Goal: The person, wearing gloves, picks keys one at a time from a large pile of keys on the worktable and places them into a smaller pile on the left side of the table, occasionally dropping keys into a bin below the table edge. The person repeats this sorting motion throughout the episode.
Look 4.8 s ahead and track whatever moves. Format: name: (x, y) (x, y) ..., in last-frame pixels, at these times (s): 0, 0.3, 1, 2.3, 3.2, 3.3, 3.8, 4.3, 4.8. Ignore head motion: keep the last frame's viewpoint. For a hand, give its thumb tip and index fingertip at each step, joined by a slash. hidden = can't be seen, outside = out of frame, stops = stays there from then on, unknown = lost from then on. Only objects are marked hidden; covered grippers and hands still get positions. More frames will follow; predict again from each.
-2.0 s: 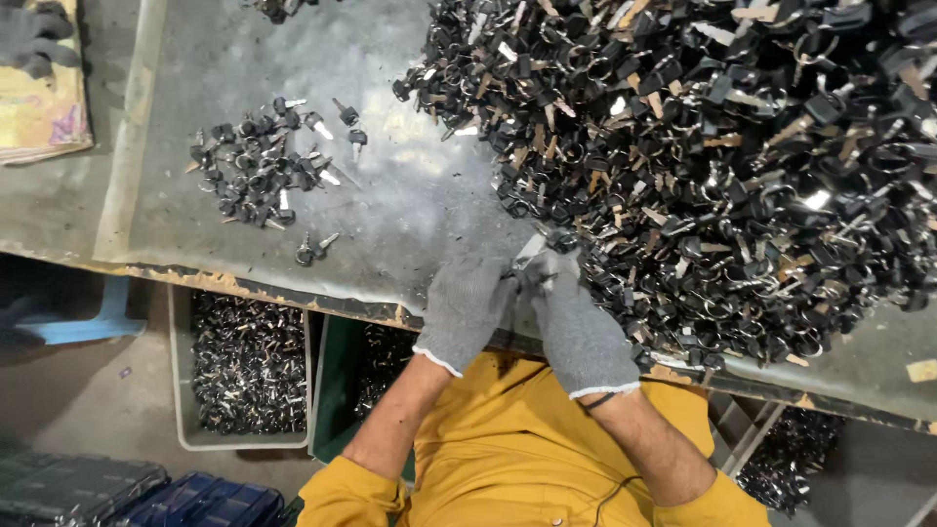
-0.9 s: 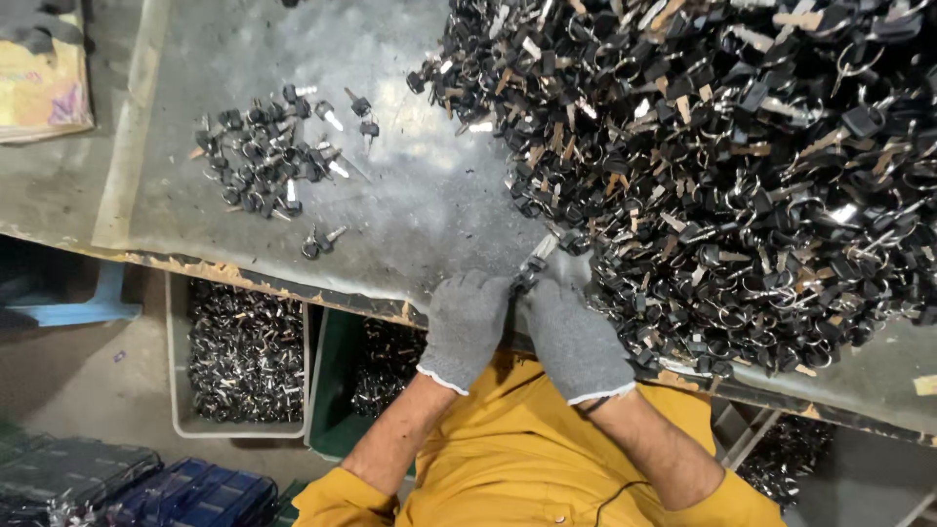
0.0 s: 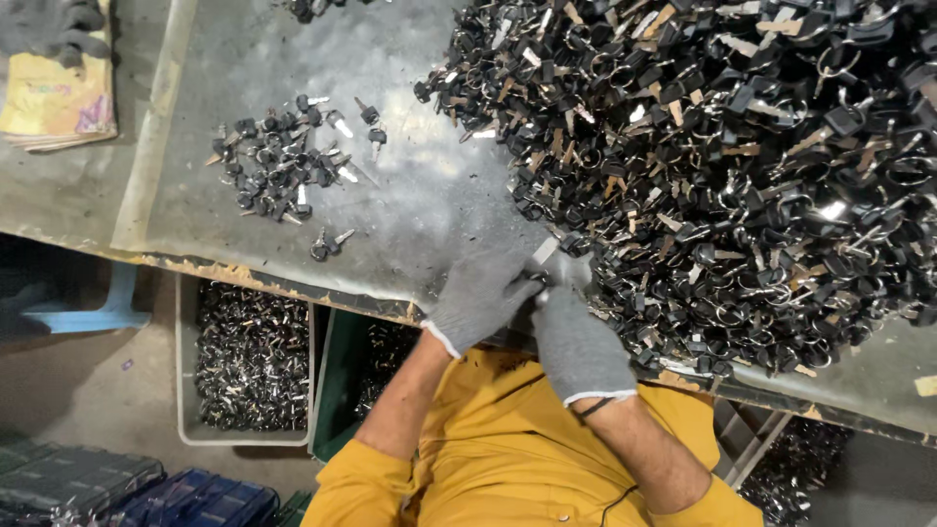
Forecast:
black-headed keys on a ring: (537, 278) (526, 281) (527, 287) (526, 284) (530, 300) (530, 296) (533, 297) (349, 200) (349, 200)
black-headed keys on a ring: (575, 243) (575, 243) (575, 243) (575, 243) (575, 243) (575, 243) (575, 243) (554, 258) (534, 272)
small metal hand tool: (542, 297) (540, 298) (536, 301) hidden hidden (533, 312) (537, 316) (540, 319) (541, 304)
left hand: (539, 283)/(531, 274) (510, 292)/(511, 286) (512, 301)/(514, 285) (510, 302)/(507, 261) (512, 314)/(509, 314) (517, 319)/(511, 314) (514, 306)/(501, 308) (579, 257)/(571, 249) (519, 293)/(510, 270)
right hand: (538, 316)/(556, 312) (530, 309)/(549, 295) (534, 317)/(554, 300) (541, 315)/(554, 311) (542, 319)/(556, 319) (515, 340)/(531, 334) (545, 315)/(559, 310) (540, 333)/(558, 322) (541, 323)/(562, 298)

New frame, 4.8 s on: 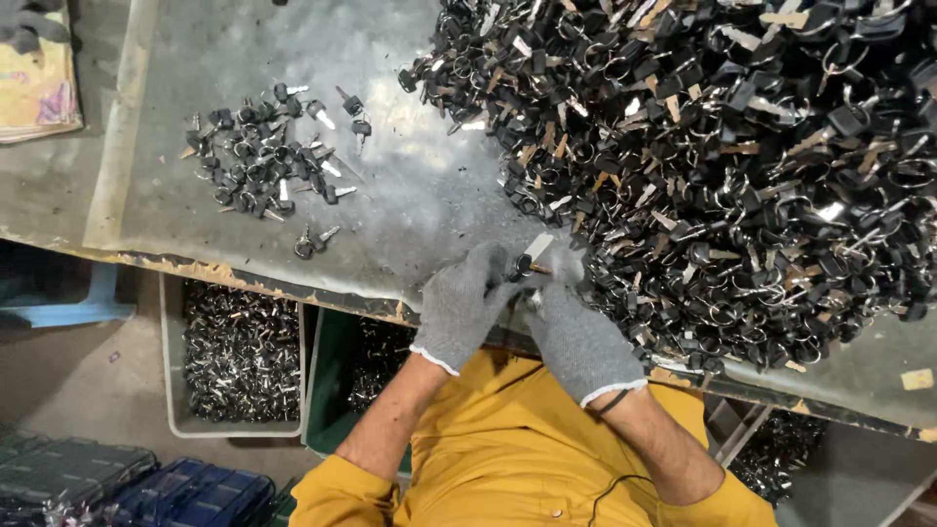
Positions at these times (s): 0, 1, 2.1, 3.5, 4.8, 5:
black-headed keys on a ring: (526, 266) (521, 269) (521, 287) (521, 269) hidden hidden
black-headed keys on a ring: hidden hidden hidden hidden (504, 165) (499, 195)
small metal hand tool: (533, 297) hidden (531, 294) (536, 289) (514, 295) (516, 299)
left hand: (511, 287)/(501, 264) (504, 286)/(508, 265) (506, 305)/(497, 308) (508, 292)/(504, 277) (518, 170)/(503, 170) (519, 190)/(525, 183)
right hand: (533, 317)/(554, 291) (532, 297)/(562, 259) (521, 313)/(545, 301) (533, 308)/(559, 266) (513, 316)/(532, 300) (516, 316)/(533, 296)

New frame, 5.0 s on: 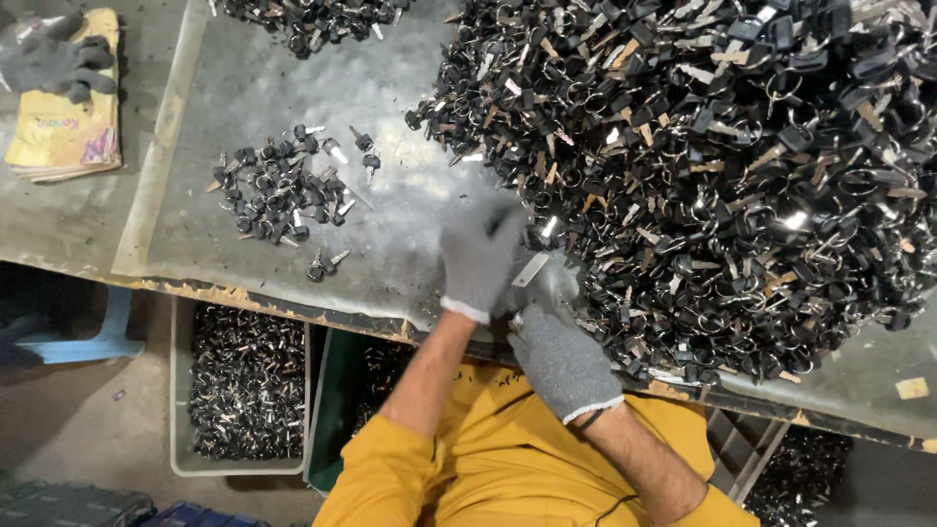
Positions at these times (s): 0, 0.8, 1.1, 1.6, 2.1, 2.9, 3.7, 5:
black-headed keys on a ring: (498, 222) (514, 293) (512, 293) (523, 304) (550, 304) (514, 291) (520, 289) (522, 287)
small metal hand tool: (517, 322) hidden hidden (507, 344) (516, 334) (530, 319) hidden hidden
left hand: (516, 217)/(521, 211) (506, 312)/(509, 307) (502, 313)/(507, 307) (506, 301)/(524, 274) (542, 313)/(533, 292) (511, 315)/(498, 284) (517, 311)/(501, 286) (501, 316)/(514, 298)
right hand: (517, 338)/(533, 319) (536, 322)/(544, 317) (534, 330)/(552, 328) (507, 360)/(528, 349) (536, 364)/(547, 326) (525, 338)/(544, 322) (531, 335)/(547, 322) (523, 327)/(528, 316)

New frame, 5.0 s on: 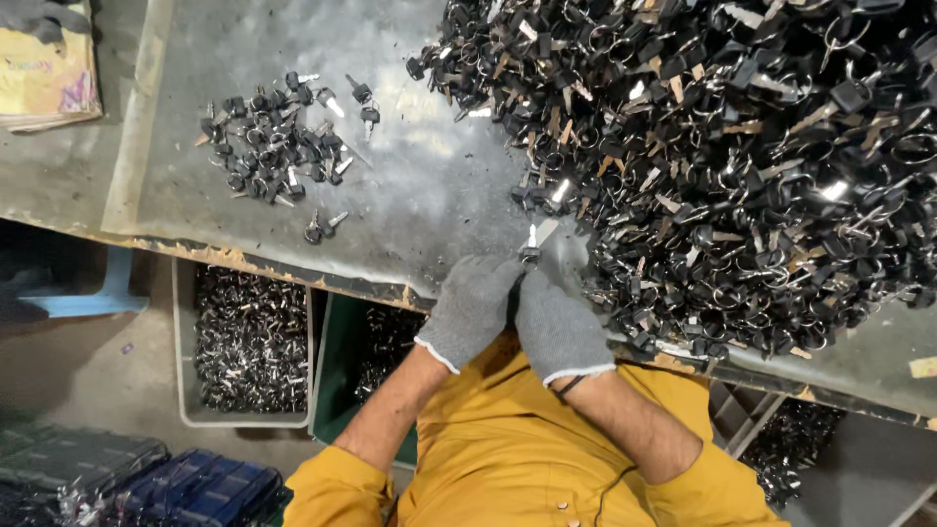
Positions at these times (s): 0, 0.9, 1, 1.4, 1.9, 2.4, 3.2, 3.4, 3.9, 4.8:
black-headed keys on a ring: (529, 253) (522, 281) (519, 276) (518, 271) (364, 224) (306, 231) stops
black-headed keys on a ring: (524, 198) (524, 198) (524, 198) (524, 198) (524, 198) (522, 220) (518, 255) (525, 256) (522, 259) (553, 269)
small metal hand tool: hidden hidden hidden (515, 294) (522, 289) (539, 278) hidden hidden hidden (507, 313)
left hand: (506, 283)/(520, 265) (502, 288)/(496, 283) (498, 284)/(499, 273) (497, 293)/(510, 273) (473, 238)/(478, 215) (535, 268)/(518, 259) (507, 278)/(512, 267) (511, 276)/(510, 271) (509, 274)/(504, 273) (535, 257)/(552, 233)
right hand: (528, 294)/(533, 284) (538, 314)/(557, 309) (541, 313)/(553, 307) (515, 311)/(532, 304) (525, 301)/(544, 294) (542, 300)/(560, 286) (532, 292)/(556, 281) (530, 289)/(556, 267) (529, 286)/(548, 280) (506, 325)/(518, 309)

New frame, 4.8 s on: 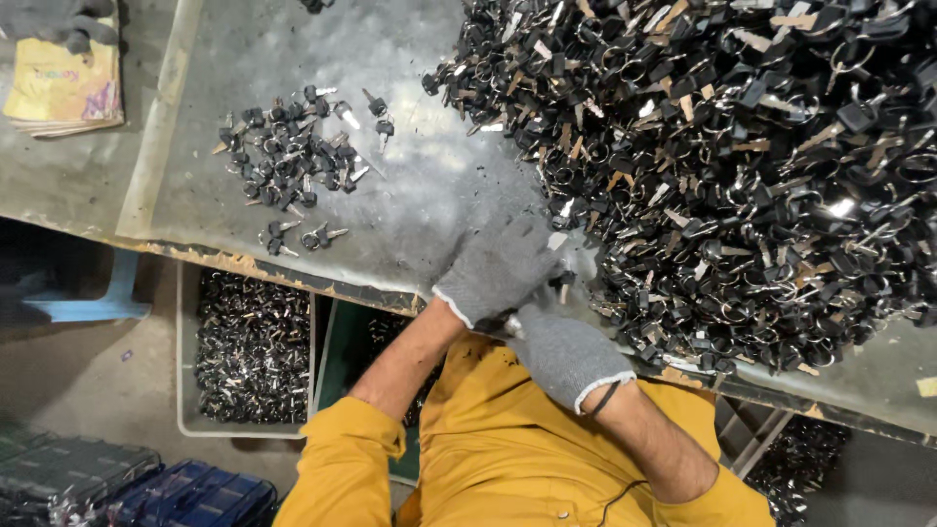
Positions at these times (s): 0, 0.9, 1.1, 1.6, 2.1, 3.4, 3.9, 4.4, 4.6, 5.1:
black-headed keys on a ring: (561, 281) (530, 264) (534, 266) (528, 270) (529, 279) (357, 171) stops
black-headed keys on a ring: (562, 218) (562, 218) (562, 218) (562, 218) (562, 218) (526, 268) (535, 266) (537, 272) (535, 271) (548, 268)
small metal hand tool: (514, 325) (550, 284) (547, 283) (539, 280) (526, 301) hidden hidden hidden (534, 292) (552, 300)
left hand: (542, 269)/(560, 246) (520, 289)/(516, 280) (516, 286)/(521, 270) (508, 290)/(513, 270) (511, 303)/(506, 303) (512, 291)/(513, 279) (512, 288)/(514, 277) (514, 295)/(510, 298) (518, 306)/(502, 308) (532, 276)/(538, 250)
right hand: (512, 337)/(525, 321) (545, 292)/(560, 262) (544, 295)/(555, 290) (538, 295)/(567, 267) (529, 317)/(540, 311) (543, 300)/(554, 298) (533, 298)/(548, 293) (536, 306)/(550, 301) (531, 313)/(548, 312) (550, 322)/(571, 289)

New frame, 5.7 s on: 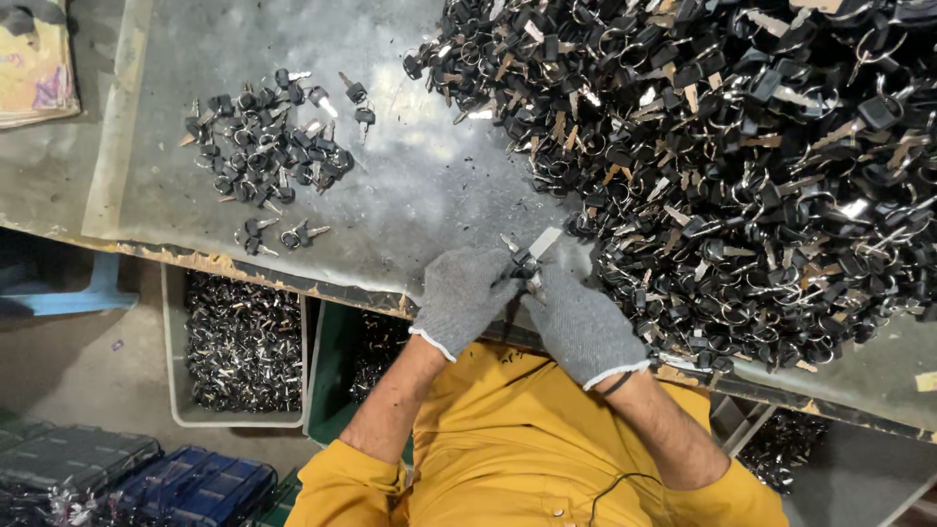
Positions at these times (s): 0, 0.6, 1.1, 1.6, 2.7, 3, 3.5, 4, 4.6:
black-headed keys on a ring: (523, 262) (524, 251) (524, 249) (524, 262) (529, 266) (529, 270) (515, 261) (299, 212) (299, 212)
black-headed keys on a ring: hidden hidden hidden hidden hidden hidden hidden (541, 235) (520, 280)
small metal hand tool: (534, 284) (534, 289) (534, 294) hidden hidden hidden (525, 277) (535, 300) (526, 309)
left hand: (517, 281)/(505, 273) (514, 273)/(518, 265) (511, 280)/(511, 265) (500, 281)/(509, 263) (511, 291)/(503, 301) (507, 295)/(504, 300) (490, 279)/(483, 284) (541, 237)/(538, 217) (516, 282)/(516, 259)
right hand: (530, 300)/(548, 269) (546, 288)/(554, 281) (544, 304)/(552, 300) (533, 290)/(548, 291) (546, 296)/(554, 296) (547, 305)/(555, 302) (519, 297)/(540, 292) (531, 317)/(553, 299) (527, 330)/(544, 287)

